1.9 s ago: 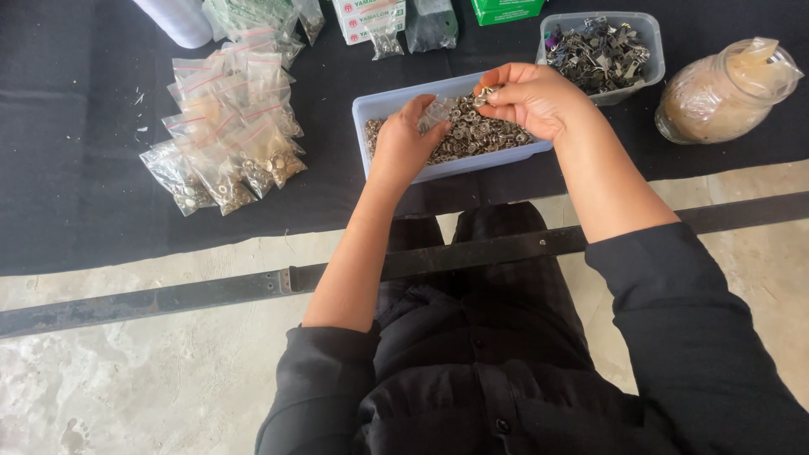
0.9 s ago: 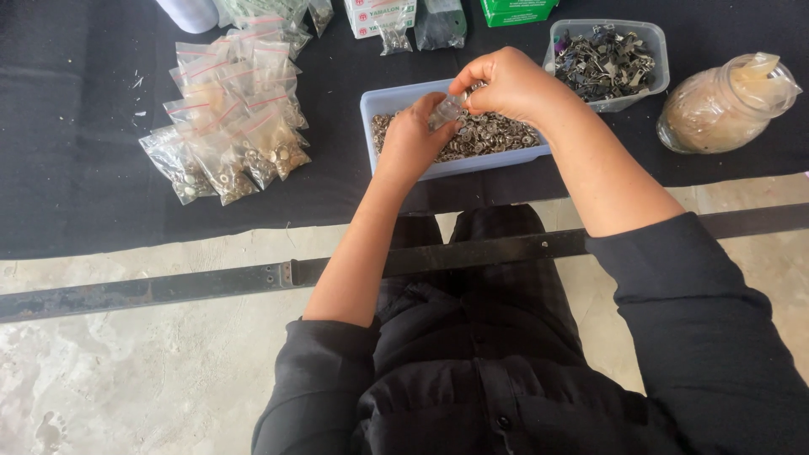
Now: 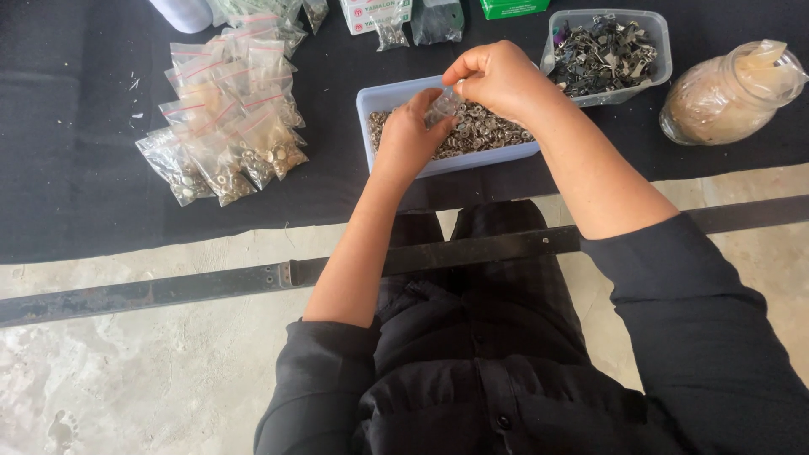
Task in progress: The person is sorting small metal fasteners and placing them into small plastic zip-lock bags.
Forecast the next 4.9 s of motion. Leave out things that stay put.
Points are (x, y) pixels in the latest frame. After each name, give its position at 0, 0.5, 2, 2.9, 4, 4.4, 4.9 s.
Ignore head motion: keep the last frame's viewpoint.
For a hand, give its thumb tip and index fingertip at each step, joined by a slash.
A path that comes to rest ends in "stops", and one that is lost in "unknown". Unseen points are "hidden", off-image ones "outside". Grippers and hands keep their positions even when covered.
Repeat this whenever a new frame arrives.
small clear zip-lock bag: (442, 105) (442, 106) (447, 113) (448, 111) (466, 170) (497, 193) (495, 216)
left hand: (454, 121)/(439, 94) (453, 121)/(438, 93) (460, 127)/(449, 98) (457, 127)/(448, 98) (448, 136)/(461, 111) (499, 227)/(510, 221) (500, 244)/(507, 214)
right hand: (460, 87)/(446, 84) (457, 88)/(443, 87) (486, 92)/(486, 80) (468, 96)/(461, 86) (477, 155)/(487, 149) (500, 174)/(520, 166) (499, 216)/(520, 207)

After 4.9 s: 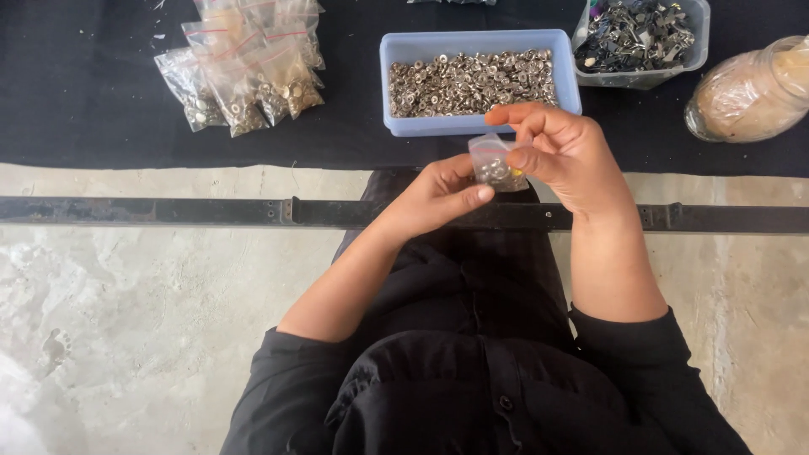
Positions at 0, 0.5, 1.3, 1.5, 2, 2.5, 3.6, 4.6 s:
small clear zip-lock bag: (498, 164) (468, 164) (398, 157) (294, 93) (332, 37) outside (318, 4) (318, 4)
left hand: (499, 194)/(511, 166) (467, 179)/(472, 163) (404, 146)/(410, 149) (273, 83)/(296, 76) (318, 19)/(328, 12) outside (395, 166)/(367, 119) (514, 135)/(529, 109)
right hand: (502, 159)/(524, 155) (469, 166)/(480, 161) (507, 180)/(510, 180) (539, 174)/(539, 176) (540, 172)/(539, 173) (539, 172)/(538, 172) outside (587, 158)/(588, 149)

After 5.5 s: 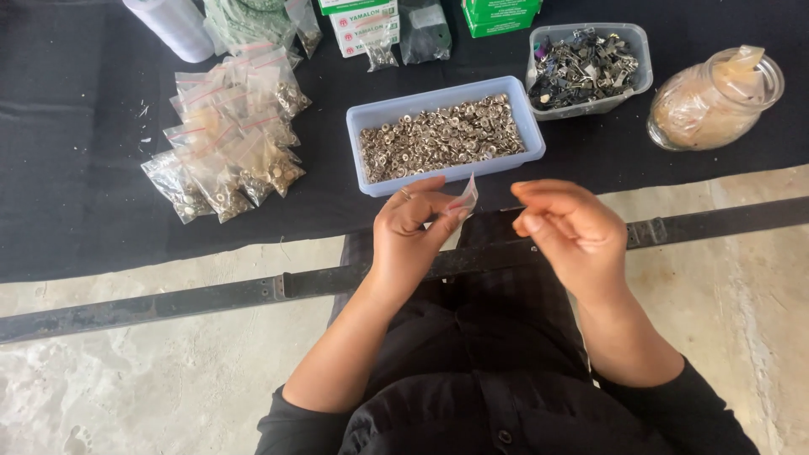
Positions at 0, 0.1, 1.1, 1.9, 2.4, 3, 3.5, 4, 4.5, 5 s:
small clear zip-lock bag: (464, 200) (470, 204) (475, 262) (450, 299) (413, 274) (372, 154) (412, 133) (414, 129) stops
pinch of silver metal fasteners: hidden hidden hidden hidden hidden hidden hidden (463, 110) (438, 96) (441, 100)
left hand: (465, 211)/(456, 210) (469, 217)/(461, 215) (477, 268)/(480, 251) (466, 320)/(483, 284) (417, 275)/(429, 245) (383, 158)/(372, 118) (428, 144)/(415, 108) (432, 139)/(418, 105) (431, 142)/(420, 110) (430, 143)/(421, 114)
right hand: (522, 219)/(524, 199) (496, 227)/(499, 205) (485, 268)/(476, 262) (463, 322)/(466, 321) (430, 148)/(420, 143) (463, 146)/(469, 136) (471, 133)/(462, 124) (467, 112)/(456, 98) (433, 113)/(421, 99) (436, 114)/(425, 100)

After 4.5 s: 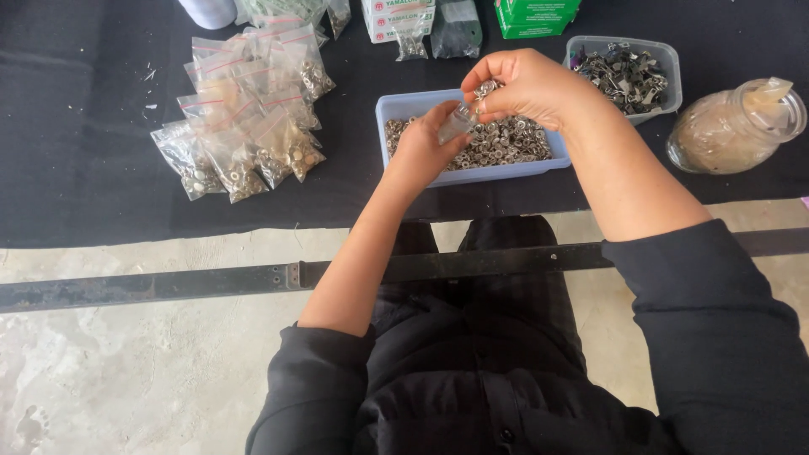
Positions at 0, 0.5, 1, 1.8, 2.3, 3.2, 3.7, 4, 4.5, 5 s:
pinch of silver metal fasteners: (485, 91) (487, 96) (479, 111) hidden hidden hidden hidden hidden hidden hidden
pinch of silver metal fasteners: hidden hidden hidden hidden hidden (512, 123) (518, 118) (516, 111) (494, 100) (484, 101)
right hand: (478, 109)/(467, 92) (481, 110)/(470, 94) (478, 110)/(469, 101) (494, 92)/(467, 93) (498, 131)/(482, 125) (506, 119)/(502, 112) (515, 102)/(508, 95) (512, 120)/(505, 105) (491, 109)/(485, 99) (479, 120)/(467, 111)

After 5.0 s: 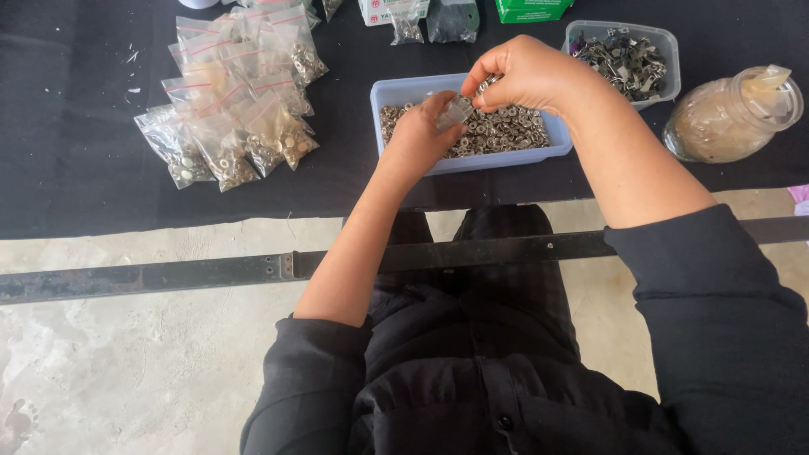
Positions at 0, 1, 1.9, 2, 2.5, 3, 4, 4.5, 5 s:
pinch of silver metal fasteners: (484, 86) (479, 85) (471, 91) (469, 91) hidden hidden hidden hidden hidden
pinch of silver metal fasteners: hidden hidden hidden hidden hidden hidden (512, 111) (506, 99) (476, 96)
right hand: (478, 106)/(466, 95) (478, 102)/(462, 89) (476, 95)/(458, 88) (467, 98)/(460, 90) (466, 95)/(452, 96) (491, 143)/(484, 111) (507, 100)/(498, 96) (506, 100)/(500, 91) (473, 100)/(466, 91)

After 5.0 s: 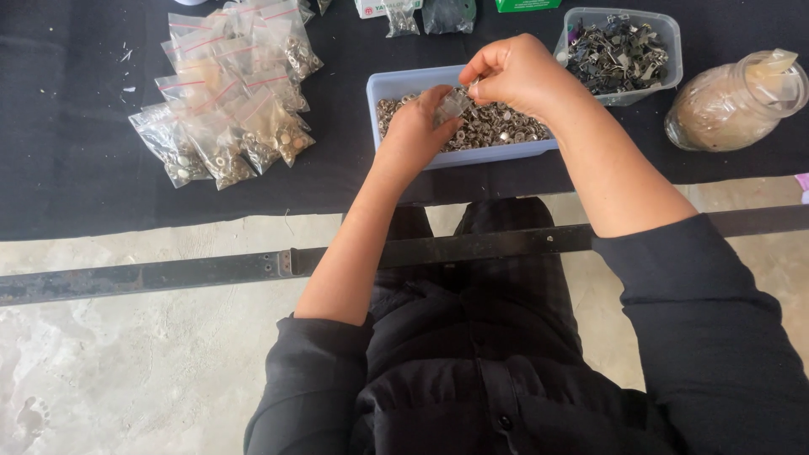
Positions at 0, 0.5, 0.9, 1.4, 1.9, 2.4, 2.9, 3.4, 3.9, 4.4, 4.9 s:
small clear zip-lock bag: (450, 106) (451, 106) (447, 106) (463, 131) (501, 173) (506, 195) (488, 192) (467, 230) (314, 55) stops
left hand: (458, 121)/(449, 90) (457, 122)/(452, 90) (457, 120)/(449, 88) (454, 102)/(473, 80) (496, 201)/(500, 125) (506, 229)/(513, 210) (507, 220)/(504, 185) (467, 236)/(472, 224) (311, 55)/(317, 61) (282, 29)/outside (396, 223)/(365, 177)
right hand: (470, 92)/(463, 82) (469, 89)/(456, 86) (480, 73)/(468, 69) (514, 93)/(503, 75) (520, 157)/(527, 153) (528, 175)/(538, 174) (507, 174)/(512, 177) (509, 209)/(508, 201) (556, 200)/(547, 194) (558, 199)/(551, 195) (551, 199)/(549, 194)

